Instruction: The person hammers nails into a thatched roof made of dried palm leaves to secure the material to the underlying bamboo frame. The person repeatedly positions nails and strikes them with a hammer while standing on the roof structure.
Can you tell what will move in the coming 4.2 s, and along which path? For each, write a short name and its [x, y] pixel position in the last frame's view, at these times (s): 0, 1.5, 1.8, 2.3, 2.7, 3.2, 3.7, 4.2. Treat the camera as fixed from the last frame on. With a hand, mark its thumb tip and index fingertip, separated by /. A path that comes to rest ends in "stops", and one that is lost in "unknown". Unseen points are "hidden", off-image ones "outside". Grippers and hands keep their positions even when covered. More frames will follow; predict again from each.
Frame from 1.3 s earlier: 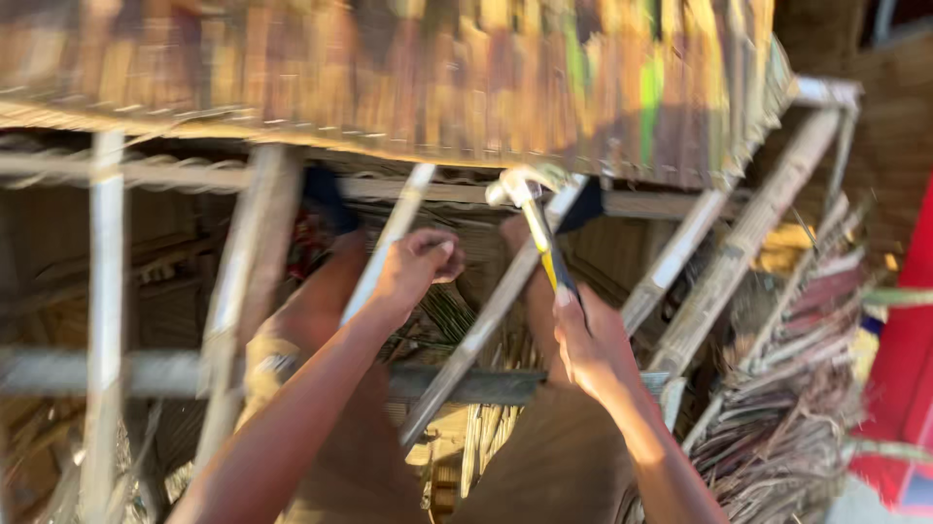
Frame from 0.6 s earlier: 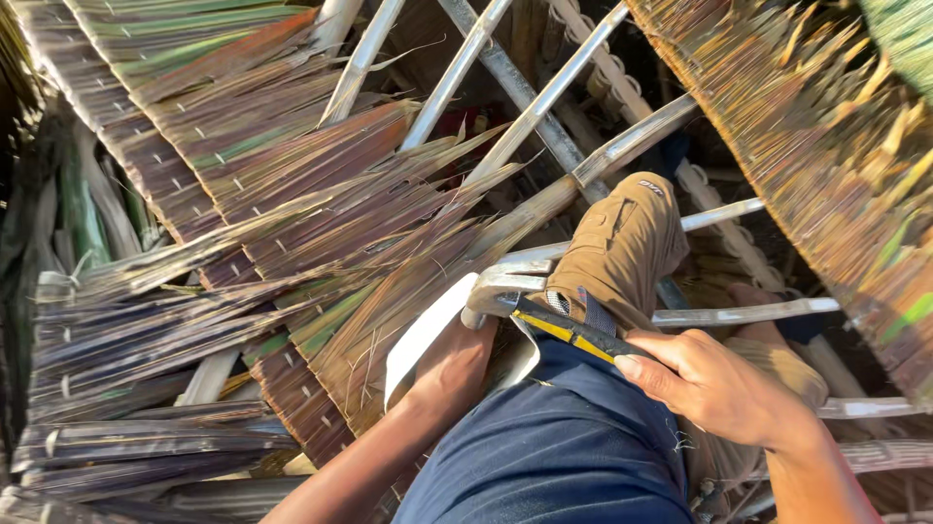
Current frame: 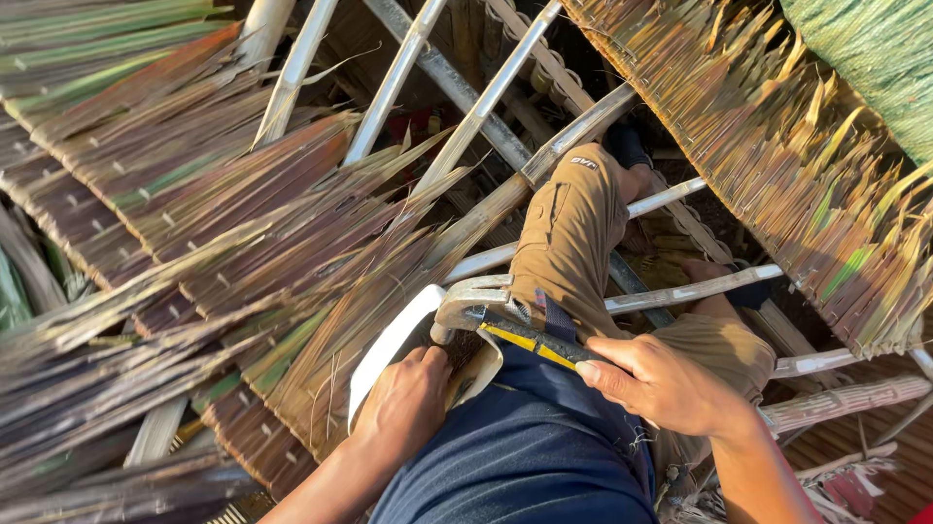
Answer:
claw hammer with yellow and black handle: [518, 333] [712, 197] [708, 209] [731, 194] [742, 181] [747, 198] [728, 200] [511, 286]
left hand: [449, 376]/[439, 373] [687, 185]/[692, 184] [673, 171]/[675, 164] [660, 180]/[656, 180] [660, 176]/[649, 180] [674, 171]/[657, 204] [671, 171]/[666, 175] [420, 381]/[425, 382]
right hand: [580, 371]/[605, 387] [704, 217]/[691, 231] [702, 226]/[691, 243] [729, 213]/[718, 232] [735, 202]/[727, 215] [721, 216]/[709, 228] [723, 235]/[711, 253] [577, 312]/[598, 325]

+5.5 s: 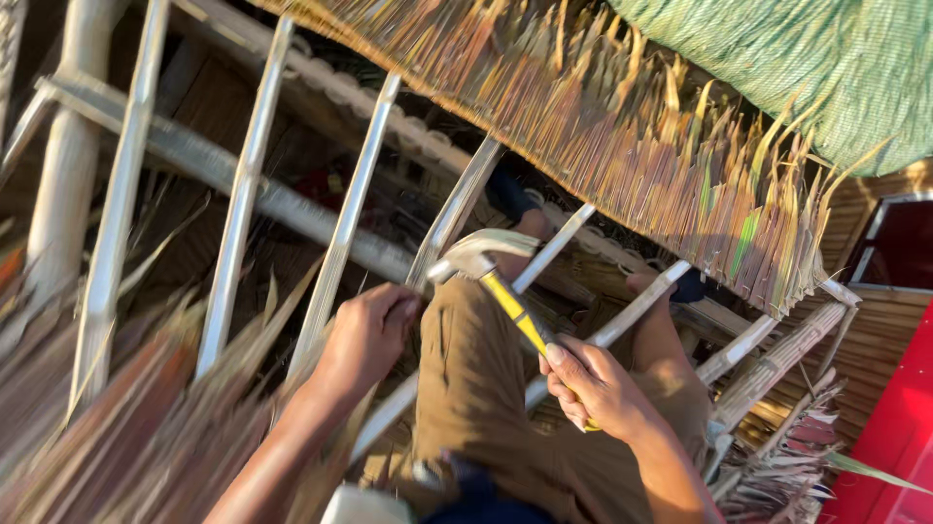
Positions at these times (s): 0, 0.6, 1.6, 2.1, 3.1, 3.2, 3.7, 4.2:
claw hammer with yellow and black handle: [509, 301] [525, 158] [527, 155] [521, 158] [568, 157] [515, 167] [509, 146] [417, 378]
left hand: [409, 307]/[413, 300] [495, 137]/[498, 135] [478, 127]/[469, 133] [465, 141]/[459, 142] [464, 146]/[446, 151] [468, 144]/[460, 151] [451, 141]/[453, 142] outside/[310, 502]
right hand: [555, 352]/[548, 375] [525, 179]/[527, 193] [527, 176]/[526, 196] [522, 181]/[520, 201] [548, 172]/[539, 180] [519, 189]/[525, 199] [515, 170]/[523, 181] [487, 393]/[529, 399]

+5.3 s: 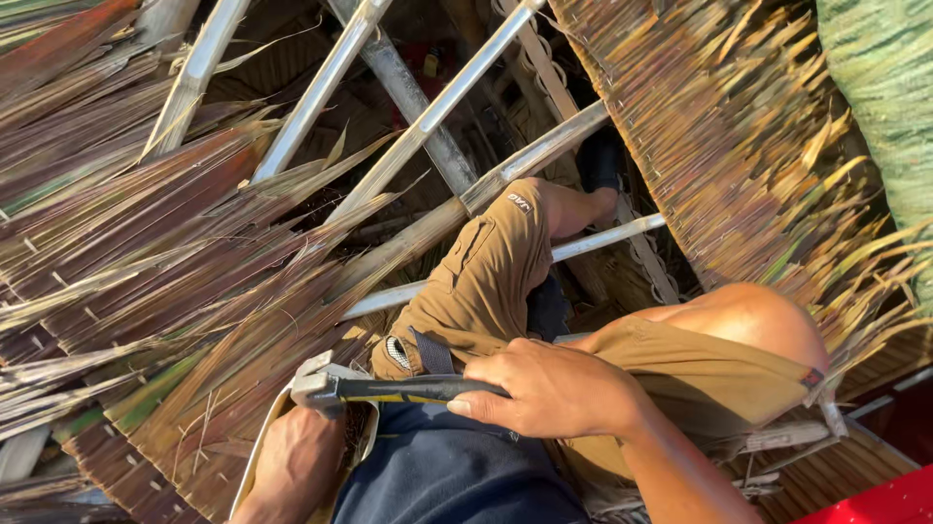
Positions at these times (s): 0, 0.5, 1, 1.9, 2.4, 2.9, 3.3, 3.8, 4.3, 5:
claw hammer with yellow and black handle: [386, 390] [328, 393] [651, 193] [627, 209] [627, 45] [570, 4] [554, 36] [558, 20] [550, 37] [623, 2]
small metal nail: hidden hidden hidden [468, 72] outside outside outside outside hidden hidden
left hand: [328, 435]/[328, 423] [266, 443]/[270, 435] [422, 148]/[432, 132] [455, 77]/[470, 49] [580, 2]/outside outside [537, 3]/outside outside outside outside/[512, 5]
right hand: [456, 409]/[482, 402] [406, 420]/[454, 392] [624, 309]/[598, 323] [598, 300]/[567, 304] [612, 109]/[591, 130] [559, 39]/[548, 58] [541, 55]/[531, 78] [542, 36]/[534, 60] [532, 55]/[518, 73] outside/[564, 7]

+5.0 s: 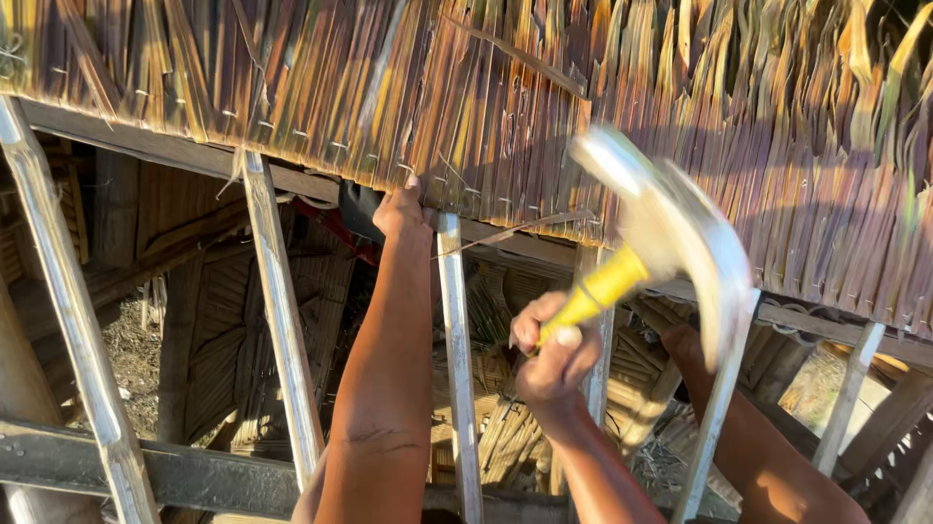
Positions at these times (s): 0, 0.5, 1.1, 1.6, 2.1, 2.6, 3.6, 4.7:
claw hammer with yellow and black handle: [620, 269] [483, 218] [577, 445] outside outside outside [326, 158] [321, 158]
left hand: [410, 180]/[411, 186] [412, 176]/[410, 177] [384, 389]/[397, 370] outside outside outside [277, 136]/[273, 129] [240, 110]/[244, 124]
right hand: [559, 314]/[536, 306] [497, 279]/[508, 293] [601, 523]/outside outside outside outside [347, 196]/[376, 210] [342, 203]/[367, 214]

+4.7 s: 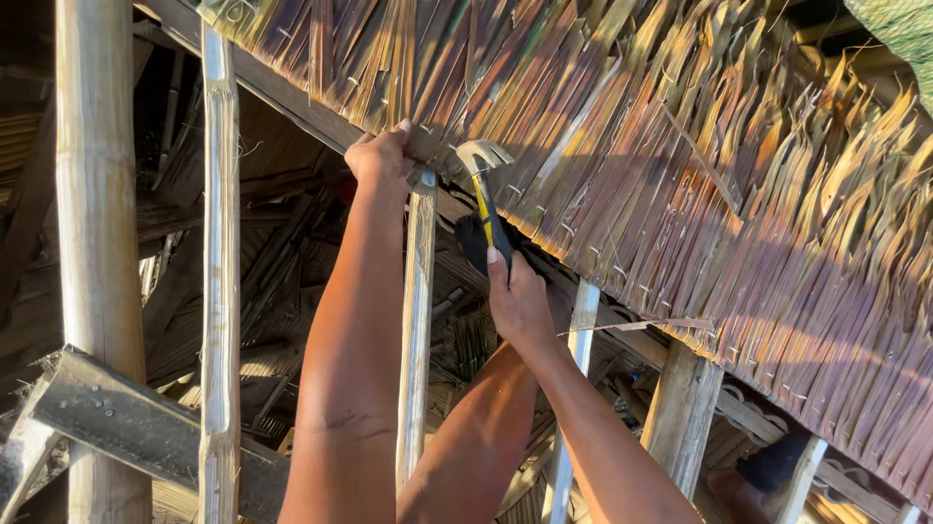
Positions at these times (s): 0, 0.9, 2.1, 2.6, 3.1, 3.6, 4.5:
claw hammer with yellow and black handle: [485, 204] [530, 165] outside outside outside outside [274, 37]
small metal nail: hidden hidden hidden hidden hidden [255, 421] [222, 19]
left hand: [403, 123]/[398, 136] [392, 135]/[379, 136] outside outside outside [246, 436]/[245, 415] [229, 41]/[218, 22]
right hand: [496, 257]/[504, 270] [513, 248]/[502, 254] outside outside outside outside [314, 112]/[331, 144]

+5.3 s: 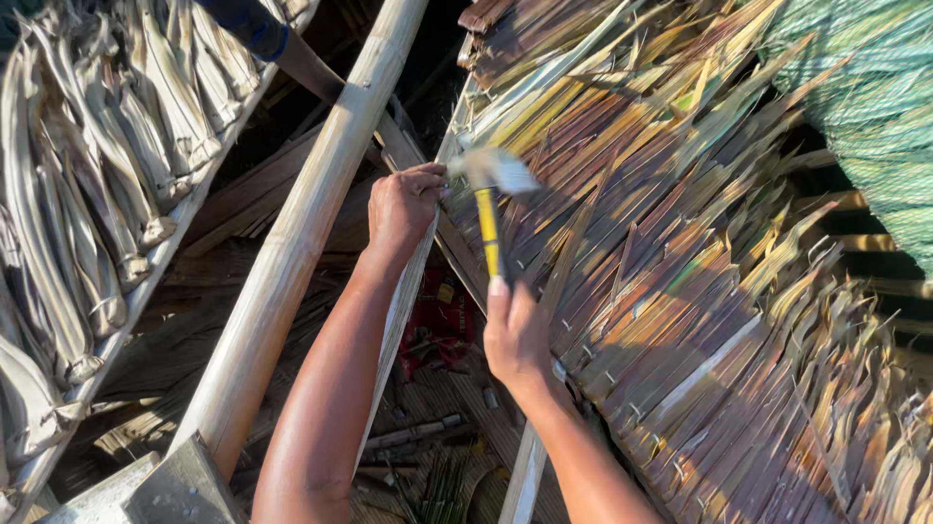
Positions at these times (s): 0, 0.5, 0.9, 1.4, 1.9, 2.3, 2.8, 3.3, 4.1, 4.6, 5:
claw hammer with yellow and black handle: [488, 221] [537, 272] [532, 282] [540, 264] [521, 236] [473, 216] [724, 473] hidden hidden hidden hidden
left hand: [440, 190]/[441, 179] [475, 227]/[468, 229] [472, 222]/[464, 220] [470, 207]/[438, 239] [463, 214]/[431, 236] [468, 210]/[430, 229] [463, 221]/[422, 194] unknown
right hand: [497, 282]/[500, 301] [547, 333]/[545, 355] [544, 342]/[542, 365] [544, 334]/[531, 353] [506, 297]/[502, 296] [478, 279]/[491, 301] outside unknown

